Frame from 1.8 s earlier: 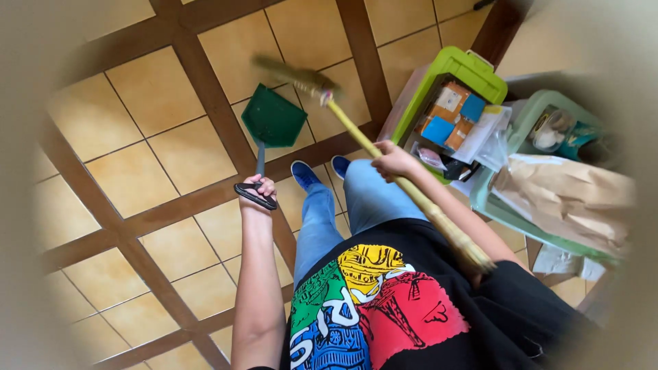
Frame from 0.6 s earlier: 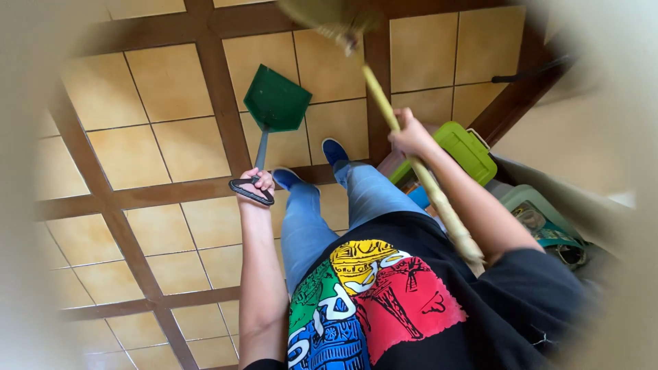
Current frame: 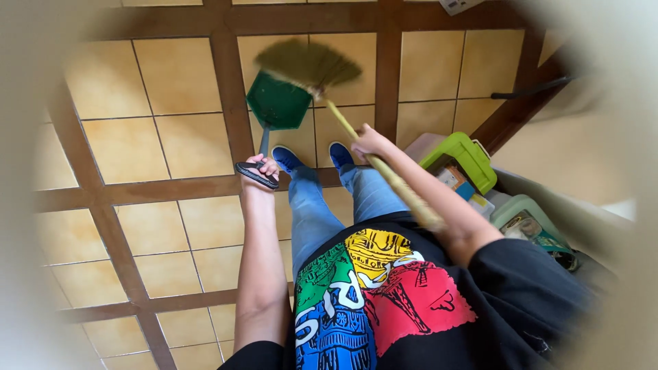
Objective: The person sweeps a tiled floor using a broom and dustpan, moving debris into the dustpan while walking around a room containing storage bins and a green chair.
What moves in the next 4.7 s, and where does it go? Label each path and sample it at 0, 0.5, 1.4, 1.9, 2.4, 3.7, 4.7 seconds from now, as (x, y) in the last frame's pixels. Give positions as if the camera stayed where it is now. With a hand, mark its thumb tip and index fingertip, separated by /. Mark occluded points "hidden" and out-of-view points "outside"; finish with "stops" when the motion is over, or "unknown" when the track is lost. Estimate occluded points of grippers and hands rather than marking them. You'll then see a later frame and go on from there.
green long-handled dustpan: (277, 107) (245, 114) (207, 108) (203, 80) (182, 56) (96, 105) (64, 87)
grass broom with bamboo handle: (355, 135) (339, 89) (331, 76) (286, 66) outside (209, 59) (155, 20)
left hand: (262, 155)/(261, 160) (242, 163)/(243, 167) (210, 159)/(212, 163) (207, 136)/(209, 142) (193, 126)/(196, 131) (120, 153)/(126, 157) (101, 136)/(108, 140)
right hand: (354, 150)/(358, 132) (336, 108)/(345, 90) (328, 93)/(333, 72) (293, 92)/(296, 75) (294, 13)/outside (225, 66)/(235, 75) (174, 25)/(173, 24)

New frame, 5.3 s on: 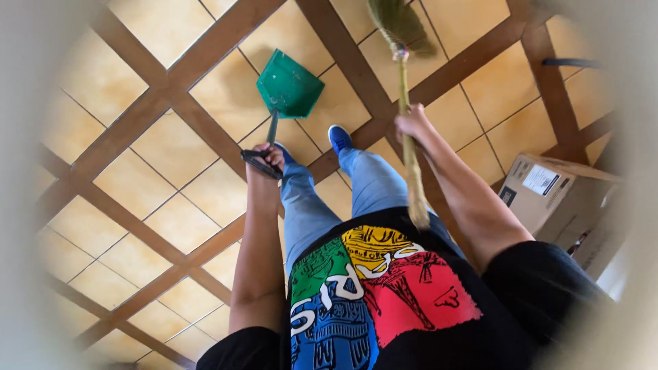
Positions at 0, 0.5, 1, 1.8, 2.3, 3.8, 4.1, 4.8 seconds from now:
green long-handled dustpan: (287, 91) (261, 98) (238, 109) (218, 123) (219, 122) (190, 127) (191, 132) (177, 140)
grass broom with bamboo handle: (405, 103) (358, 130) (337, 115) (358, 114) (307, 129) (330, 167) (289, 169) (311, 168)
left hand: (269, 147)/(267, 151) (243, 151)/(243, 155) (241, 138)/(240, 141) (217, 150)/(219, 153) (212, 147)/(214, 149) (172, 150)/(172, 154) (168, 150)/(167, 153) (139, 167)/(138, 170)
right hand: (402, 118)/(411, 111) (361, 149)/(361, 130) (336, 138)/(336, 133) (351, 132)/(354, 118) (314, 147)/(319, 132) (323, 177)/(336, 170) (284, 196)/(286, 190) (302, 184)/(316, 166)

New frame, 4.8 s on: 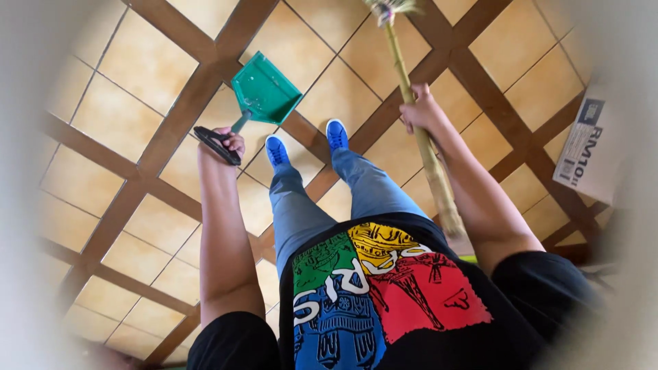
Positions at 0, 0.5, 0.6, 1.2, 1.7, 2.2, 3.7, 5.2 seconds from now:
green long-handled dustpan: (262, 95) (244, 107) (239, 112) (215, 109) (206, 124) (198, 123) (253, 113) (248, 129)
grass broom with bamboo handle: (407, 92) (315, 136) (312, 147) (335, 106) (294, 167) (345, 130) (328, 171) (351, 217)
left hand: (231, 129)/(230, 133) (224, 119)/(223, 123) (219, 120)/(218, 124) (199, 136)/(199, 140) (187, 139)/(187, 143) (183, 155)/(185, 159) (221, 138)/(220, 141) (213, 152)/(211, 153)
right hand: (401, 112)/(410, 92) (320, 155)/(326, 137) (319, 165)/(323, 146) (327, 124)/(339, 103) (299, 180)/(301, 161) (342, 154)/(345, 137) (328, 189)/(339, 176) (339, 229)/(353, 216)

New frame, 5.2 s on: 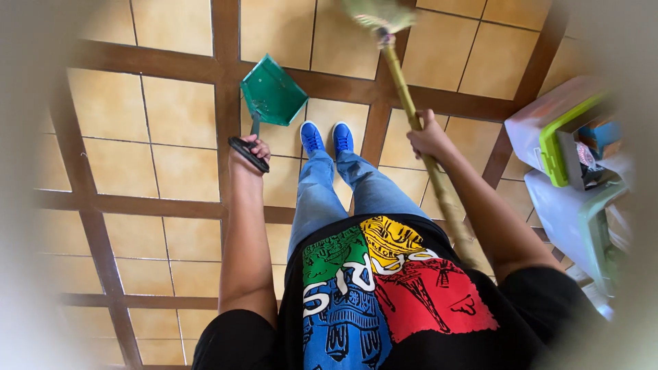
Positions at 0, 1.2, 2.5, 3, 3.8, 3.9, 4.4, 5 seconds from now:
green long-handled dustpan: (271, 98) (273, 108) (204, 157) (197, 159) (206, 169) (206, 175) (209, 207) (187, 226)
grass broom with bamboo handle: (413, 118) (402, 113) (286, 164) (311, 157) (344, 175) (346, 172) (285, 197) (289, 206)
left hand: (256, 137)/(255, 140) (252, 147)/(251, 150) (199, 186)/(200, 190) (197, 201)/(198, 205) (195, 223)/(196, 227) (198, 231)/(198, 235) (201, 240)/(201, 243) (192, 258)/(195, 260)
right hand: (408, 136)/(415, 117) (394, 129)/(406, 116) (289, 179)/(293, 163) (315, 177)/(318, 152) (342, 189)/(345, 168) (340, 185)/(346, 164) (290, 216)/(293, 197) (287, 222)/(292, 199)

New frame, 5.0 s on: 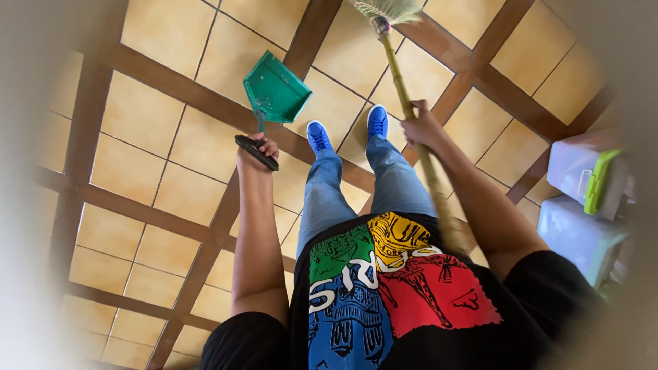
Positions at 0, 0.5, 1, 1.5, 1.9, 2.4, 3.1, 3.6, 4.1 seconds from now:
green long-handled dustpan: (275, 95) (264, 110) (245, 117) (241, 126) (248, 125) (259, 123) (267, 125) (271, 131) (271, 113)
grass broom with bamboo handle: (409, 111) (335, 147) (384, 124) (323, 137) (362, 138) (338, 145) (409, 117) (357, 167) (433, 118)
left hand: (264, 135)/(263, 139) (259, 128)/(258, 132) (237, 164)/(234, 170) (240, 160)/(240, 165) (247, 175)/(245, 179) (262, 160)/(262, 162) (265, 167)/(264, 170) (268, 162)/(266, 165) (263, 148)/(261, 151)
right hand: (402, 127)/(411, 106) (341, 163)/(345, 147) (378, 133)/(381, 114) (329, 154)/(332, 137) (372, 162)/(373, 143) (341, 160)/(343, 155) (403, 130)/(406, 111) (365, 180)/(365, 163) (427, 133)/(432, 113)

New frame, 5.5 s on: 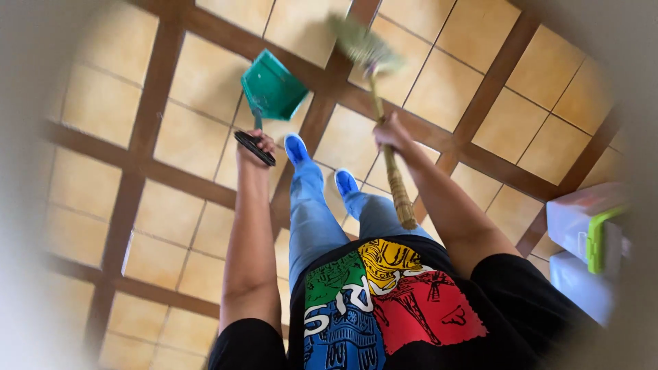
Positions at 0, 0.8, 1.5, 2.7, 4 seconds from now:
green long-handled dustpan: (271, 92) (272, 43) outside outside (181, 24)
grass broom with bamboo handle: (381, 117) (397, 58) (416, 20) outside (299, 26)
left hand: (261, 130)/(259, 134) (260, 83)/(259, 87) (261, 39)/(260, 45) (203, 56)/(204, 62) (184, 64)/(188, 71)
right hand: (376, 132)/(386, 117) (386, 72)/(397, 60) (417, 36)/(419, 26) (268, 18)/outside (303, 40)/(312, 31)

